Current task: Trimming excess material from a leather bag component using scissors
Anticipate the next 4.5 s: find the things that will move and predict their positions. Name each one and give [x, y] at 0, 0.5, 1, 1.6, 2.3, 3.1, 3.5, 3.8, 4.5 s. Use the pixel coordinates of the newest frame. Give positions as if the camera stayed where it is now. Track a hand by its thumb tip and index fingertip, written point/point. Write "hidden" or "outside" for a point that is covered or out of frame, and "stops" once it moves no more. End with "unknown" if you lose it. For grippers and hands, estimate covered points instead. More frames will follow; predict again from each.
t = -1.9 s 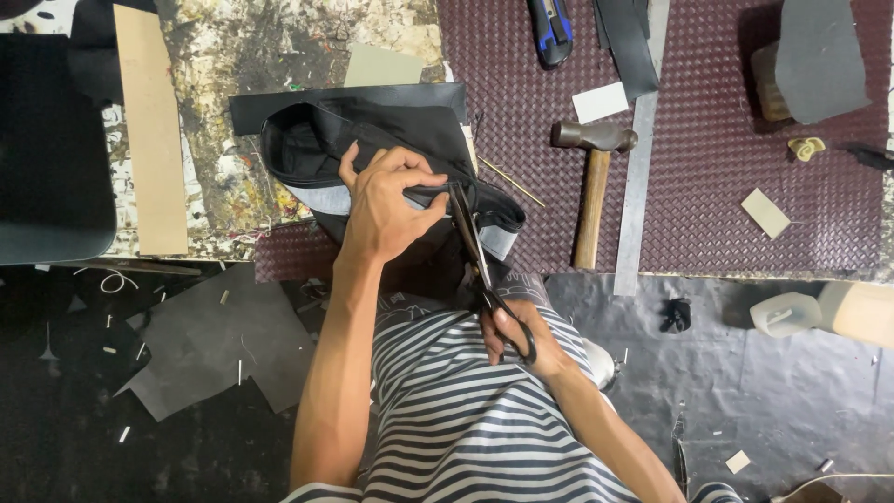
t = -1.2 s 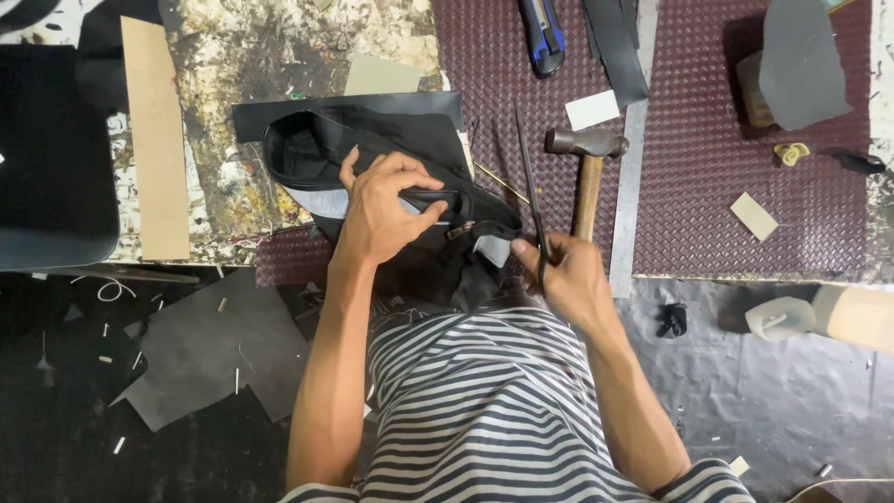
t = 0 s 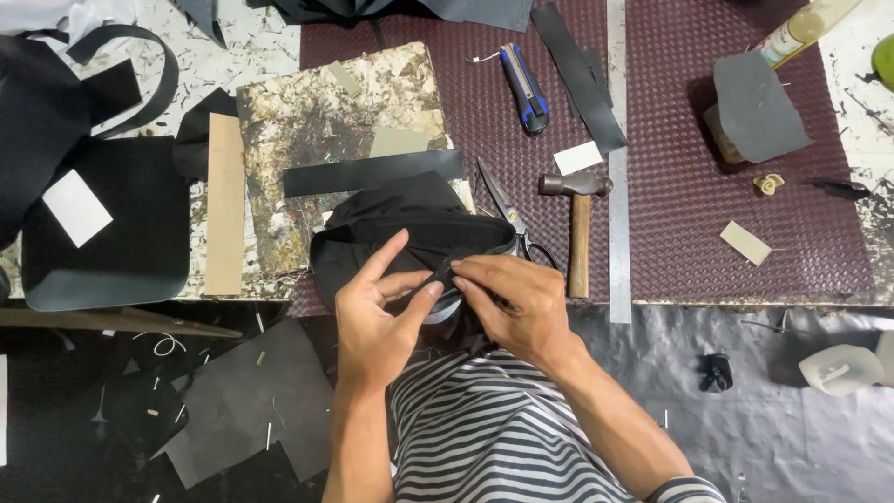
left hand: [438, 289]/[413, 235] [442, 293]/[417, 236] [447, 292]/[423, 235] [452, 287]/[425, 230] [467, 274]/[446, 233] [461, 281]/[432, 235] [468, 280]/[446, 236] [471, 279]/[459, 236] [464, 279]/[448, 233]
right hand: [455, 277]/[449, 274] [462, 280]/[462, 274] [465, 285]/[459, 283] [476, 277]/[474, 271] [483, 273]/[481, 274] [508, 263]/[508, 264] [481, 270]/[489, 270] [488, 268]/[493, 271] [487, 276]/[492, 275]

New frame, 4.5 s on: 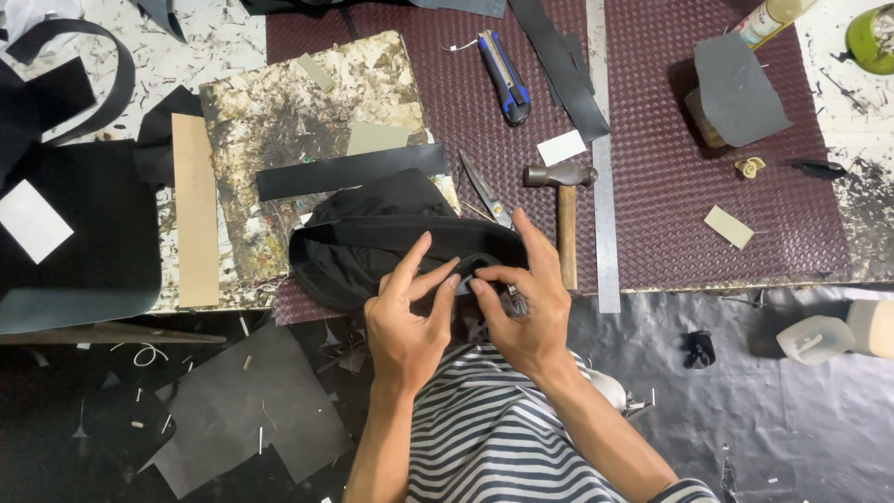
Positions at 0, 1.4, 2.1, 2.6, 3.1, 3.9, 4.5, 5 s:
black zippered leather bag piece with grey band: [402, 245] [401, 246] [400, 244] [399, 245] [391, 242] [404, 248] [410, 262] [410, 300]
left hand: [452, 280]/[433, 233] [463, 285]/[454, 239] [451, 275]/[440, 243] [448, 275]/[437, 243] [459, 269]/[452, 241] [448, 335]/[401, 268] [429, 384]/[410, 312] [390, 396]/[377, 340]
right hand: [476, 276]/[481, 274] [478, 271]/[483, 273] [472, 287]/[478, 289] [452, 294]/[467, 286] [443, 320]/[454, 316] [470, 322]/[473, 327] [461, 270]/[470, 291] [523, 203]/[518, 214]

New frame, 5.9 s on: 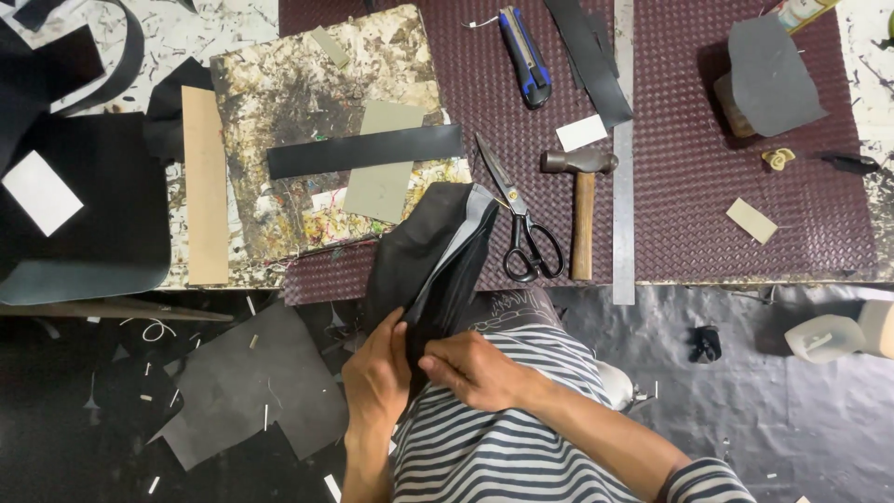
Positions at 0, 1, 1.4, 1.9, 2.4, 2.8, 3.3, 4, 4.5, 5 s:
black zippered leather bag piece with grey band: [430, 272] [429, 299] [432, 301] [446, 297] [431, 312] [428, 305] [430, 299] [438, 334] [452, 305] [453, 309]
left hand: [402, 331]/[401, 313] [399, 356]/[388, 379] [399, 358]/[398, 348] [443, 342]/[443, 316] [414, 330]/[421, 315] [405, 301]/[423, 300] [413, 302]/[409, 271] [409, 297]/[429, 308] [434, 318]/[433, 297] [441, 319]/[432, 290]
right hand: [423, 365]/[441, 377] [563, 265]/[586, 242] [491, 329]/[497, 334] [451, 358]/[474, 376] [536, 211]/[535, 206] [450, 295]/[444, 288] [435, 303]/[436, 287] [444, 286]/[444, 255] [452, 249]/[453, 222] [452, 252]/[453, 231]

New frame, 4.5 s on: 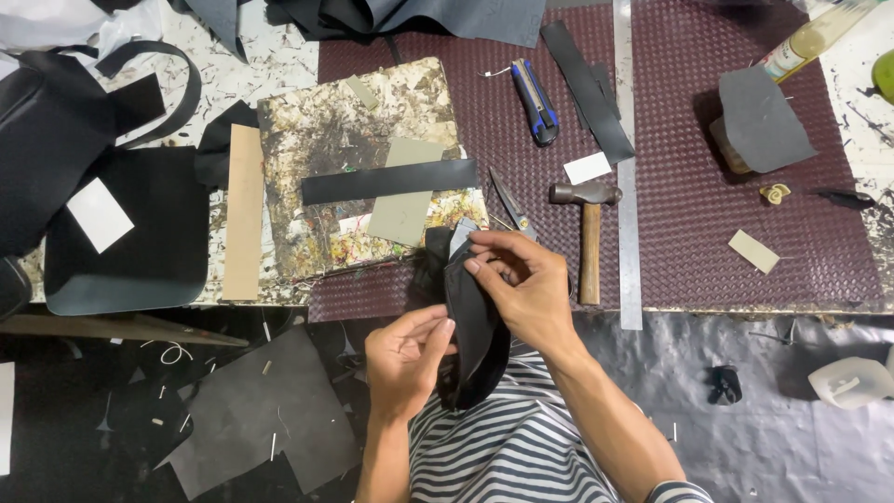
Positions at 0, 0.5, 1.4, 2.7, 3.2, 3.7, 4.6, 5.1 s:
black zippered leather bag piece with grey band: [468, 314] [469, 319] [456, 302] [461, 310] [459, 301] [460, 297] [454, 301] [454, 316]
left hand: [451, 326]/[450, 308] [457, 328]/[449, 303] [463, 319]/[449, 297] [458, 313]/[458, 297] [458, 303]/[457, 293] [453, 302]/[453, 295] [454, 295]/[435, 278] [439, 301]/[416, 283]
right hand: [469, 262]/[471, 239] [469, 265]/[470, 246] [463, 305]/[469, 305] [471, 302]/[479, 309] [468, 293]/[473, 302] [471, 299]/[482, 310] [463, 303]/[470, 308] [471, 301]/[476, 309]

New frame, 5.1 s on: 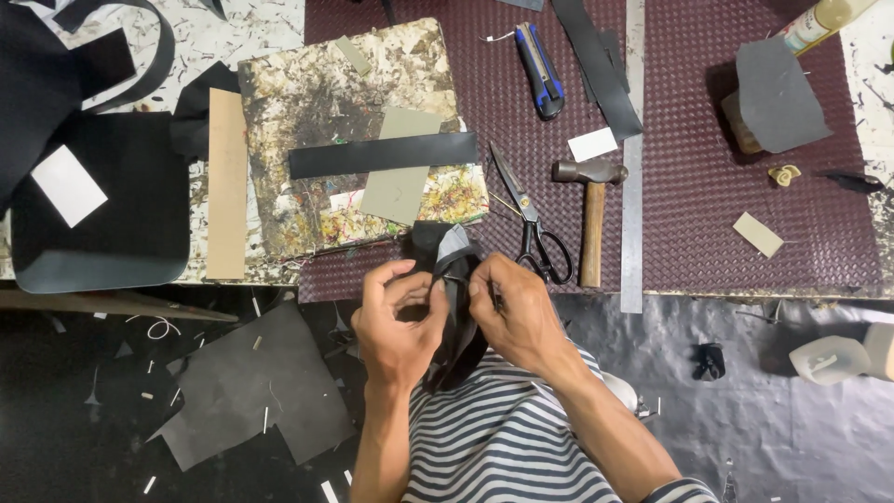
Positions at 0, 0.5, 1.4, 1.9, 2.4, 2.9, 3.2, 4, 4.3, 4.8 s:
black zippered leather bag piece with grey band: [454, 300] [455, 302] [455, 288] [452, 284] [459, 283] [459, 297] [457, 290] [452, 305] [452, 303] [463, 317]
left hand: [438, 284]/[415, 266] [443, 292]/[420, 267] [452, 291]/[422, 275] [453, 289]/[426, 277] [459, 288]/[429, 281] [457, 290]/[446, 283] [463, 290]/[443, 276] [443, 284]/[430, 277] [447, 283]/[437, 280] [462, 304]/[442, 285]
right hand: [472, 285]/[477, 293] [467, 288]/[469, 296] [466, 296]/[473, 293] [464, 286]/[471, 280] [488, 283]/[487, 289] [479, 276]/[479, 278] [473, 283]/[472, 282] [478, 285]/[468, 292] [475, 295]/[464, 289] [478, 309]/[472, 303]

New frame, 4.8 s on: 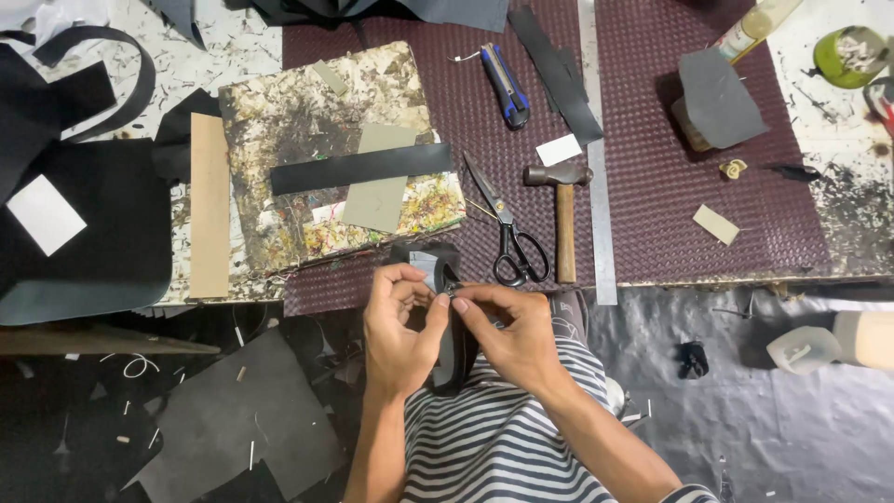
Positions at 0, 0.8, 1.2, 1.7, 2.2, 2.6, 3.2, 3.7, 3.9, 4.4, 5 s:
black zippered leather bag piece with grey band: [446, 310] [452, 301] [433, 299] [437, 300] [436, 298] [436, 294] [431, 305] [432, 300] [427, 308] [425, 305] [461, 323]
left hand: [443, 298]/[423, 280] [457, 305]/[441, 286] [435, 309]/[414, 299] [433, 309]/[416, 292] [442, 308]/[421, 302] [443, 307]/[422, 307] [452, 334]/[401, 307] [454, 304]/[453, 312] [440, 304]/[449, 315] [442, 324]/[441, 326] [439, 351]/[457, 366]
right hand: [459, 302]/[453, 296] [474, 300]/[470, 300] [459, 303]/[453, 308] [456, 300]/[455, 303] [468, 294]/[461, 301] [472, 293]/[459, 301] [469, 296]/[462, 301] [465, 292]/[457, 300] [458, 288]/[444, 297] [459, 307]/[456, 311] [505, 265]/[501, 274]

